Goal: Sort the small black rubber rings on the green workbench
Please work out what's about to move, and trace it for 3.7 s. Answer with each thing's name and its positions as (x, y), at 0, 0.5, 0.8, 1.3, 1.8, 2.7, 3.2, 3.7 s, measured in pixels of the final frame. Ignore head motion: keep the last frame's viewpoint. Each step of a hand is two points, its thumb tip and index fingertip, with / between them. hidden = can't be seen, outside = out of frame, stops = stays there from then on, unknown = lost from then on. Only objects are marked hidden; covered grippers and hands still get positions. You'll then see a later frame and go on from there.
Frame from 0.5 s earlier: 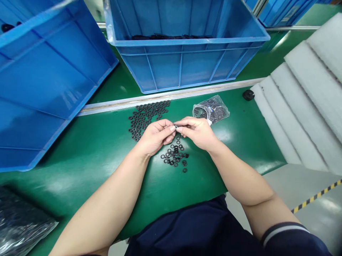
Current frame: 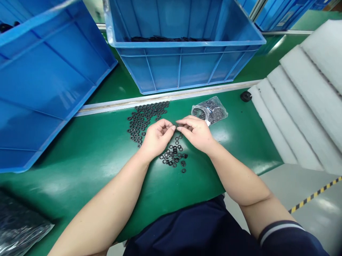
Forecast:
small black rubber ring: (176, 127) (158, 122) (162, 120) (162, 120) (162, 120) (162, 120) (162, 120) hidden
small black rubber ring: hidden hidden hidden hidden (170, 129) (169, 128) (180, 129) (171, 127)
left hand: (175, 128)/(172, 131) (163, 122)/(161, 122) (179, 133)/(182, 126) (185, 140)/(185, 132) (174, 128)/(177, 127) (171, 127)/(175, 126) (179, 133)/(183, 129) (172, 126)/(175, 126)
right hand: (179, 126)/(175, 124) (201, 118)/(200, 116) (196, 118)/(196, 115) (198, 119)/(193, 116) (196, 119)/(191, 117) (197, 120)/(192, 117) (182, 129)/(179, 126) (199, 120)/(197, 119)

